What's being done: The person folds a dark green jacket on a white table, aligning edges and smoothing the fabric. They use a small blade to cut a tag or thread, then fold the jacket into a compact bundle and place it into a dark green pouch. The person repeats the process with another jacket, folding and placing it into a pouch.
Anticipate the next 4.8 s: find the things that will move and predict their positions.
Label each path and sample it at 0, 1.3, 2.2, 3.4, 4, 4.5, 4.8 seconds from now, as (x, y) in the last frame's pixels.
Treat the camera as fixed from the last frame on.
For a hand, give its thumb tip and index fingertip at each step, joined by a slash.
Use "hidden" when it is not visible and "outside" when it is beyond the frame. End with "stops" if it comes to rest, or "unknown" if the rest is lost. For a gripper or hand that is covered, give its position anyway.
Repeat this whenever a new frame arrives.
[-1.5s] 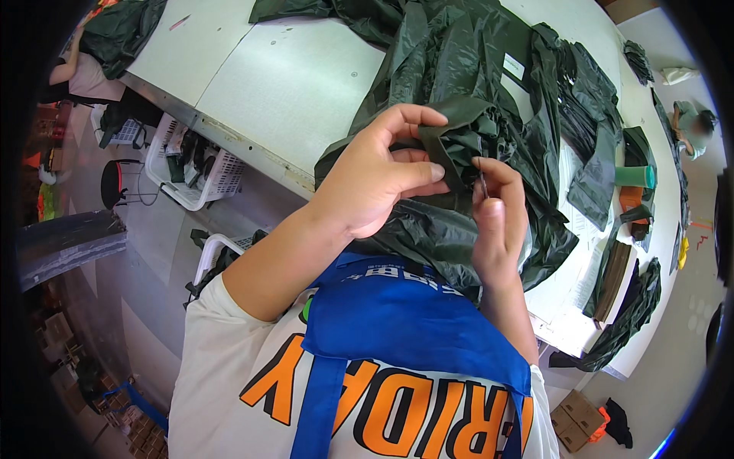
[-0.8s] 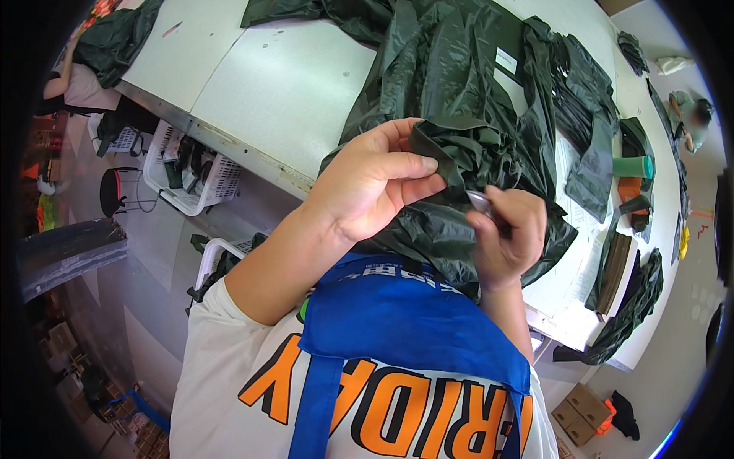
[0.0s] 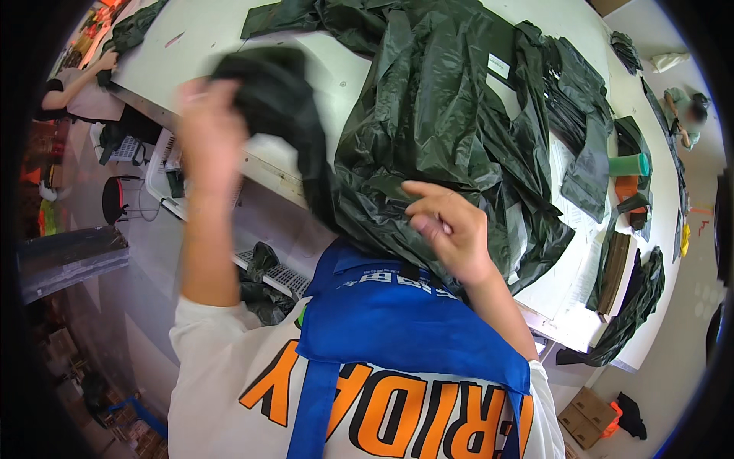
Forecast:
dark green jacket: (424, 143) (429, 155) (424, 152) (436, 146) (412, 147) (415, 156) (424, 135)
small metal thread snips: (443, 226) (549, 206) hidden hidden (507, 95) (469, 112) (525, 141)
left hand: (220, 110)/(221, 89) (350, 155)/(362, 132) (345, 154)/(353, 125) (290, 77)/(300, 54) (393, 158)/(401, 156) (414, 145)/(404, 125) (430, 161)/(431, 157)
right hand: (430, 208)/(431, 200) (528, 214)/(532, 197) (458, 260)/(456, 254) (542, 276)/(540, 270) (494, 105)/(498, 104) (479, 118)/(469, 109) (504, 133)/(511, 137)

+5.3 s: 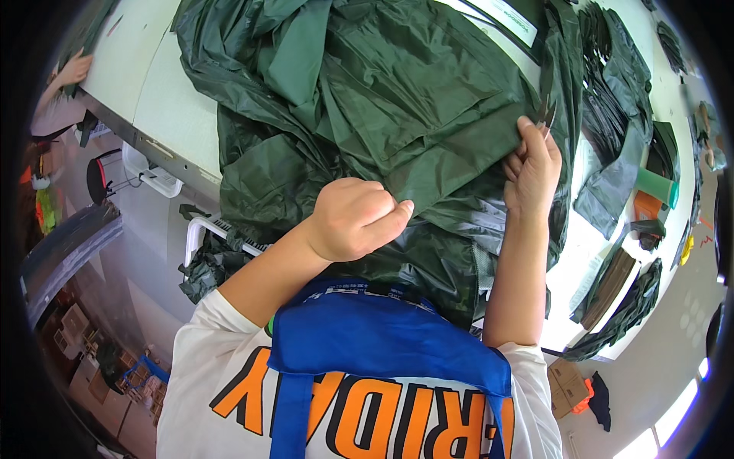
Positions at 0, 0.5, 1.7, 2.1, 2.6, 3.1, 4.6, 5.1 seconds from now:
dark green jacket: (390, 143) (400, 132) (351, 209) (321, 253) (318, 240) (293, 291) (299, 287) (303, 281)
small metal thread snips: (547, 124) hidden (502, 352) (500, 350) (498, 349) (478, 409) (422, 388) (441, 381)
left hand: (400, 208)/(407, 209) (390, 198)/(396, 185) (402, 322)/(432, 250) (343, 326)/(373, 315) (330, 359)/(367, 363) (355, 373)/(384, 365) (368, 371)/(402, 362) (367, 374)/(399, 360)
right hand: (528, 121)/(530, 141) (560, 70)/(558, 68) (438, 325)/(486, 318) (445, 396)/(456, 307) (457, 336)/(462, 328) (402, 392)/(427, 381) (413, 388)/(440, 394) (425, 386)/(457, 378)

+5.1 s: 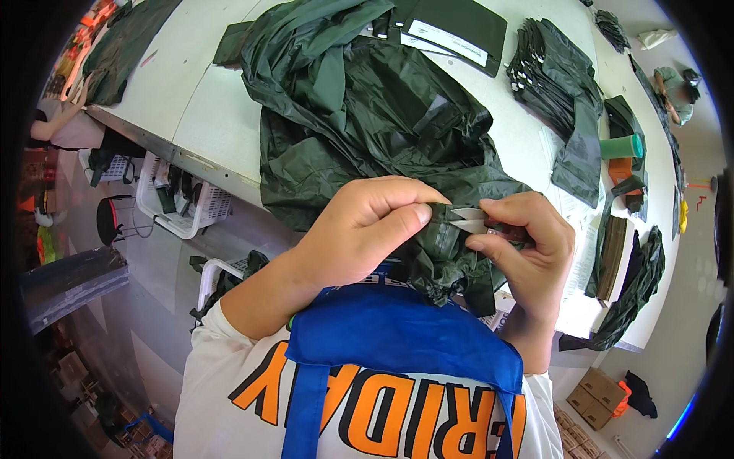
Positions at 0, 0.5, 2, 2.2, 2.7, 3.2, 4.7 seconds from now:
dark green jacket: (376, 138) (375, 137) (417, 139) (424, 148) (406, 146) (362, 147) (268, 141)
small metal thread snips: (477, 221) (478, 217) hidden hidden hidden hidden (282, 190)
left hand: (422, 215)/(441, 216) (420, 216)/(438, 218) (333, 140)/(319, 104) (359, 167)/(350, 144) (336, 149)/(338, 125) (251, 158)/(268, 146) (224, 214)/(226, 195)
right hand: (468, 240)/(486, 208) (466, 238)/(486, 204) (591, 185)/(592, 178) (555, 187)/(558, 179) (457, 225)/(456, 211) (355, 184)/(364, 178) (264, 201)/(256, 182)

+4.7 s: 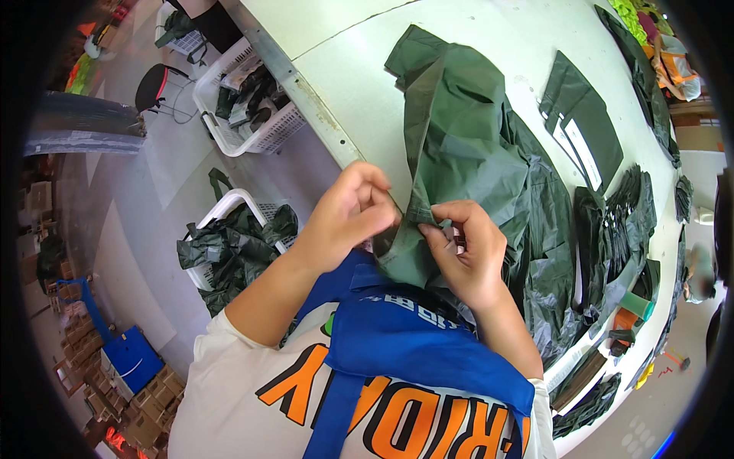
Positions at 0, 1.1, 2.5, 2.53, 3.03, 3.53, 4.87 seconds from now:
dark green jacket: (482, 189) (485, 208) (473, 178) (477, 178) (531, 181) (502, 241) (529, 192)
small metal thread snips: (458, 239) (525, 221) (591, 157) (601, 165) hidden hidden hidden
left hand: (395, 229)/(394, 201) (393, 251)/(389, 252) (377, 171)/(395, 150) (373, 171)/(392, 154) (329, 54)/(325, 54) (488, 149)/(479, 116) unknown
right hand: (426, 230)/(436, 212) (496, 216)/(521, 197) (582, 162)/(578, 161) (592, 166)/(587, 166) (686, 285)/(690, 282) (612, 347)/(618, 340) unknown

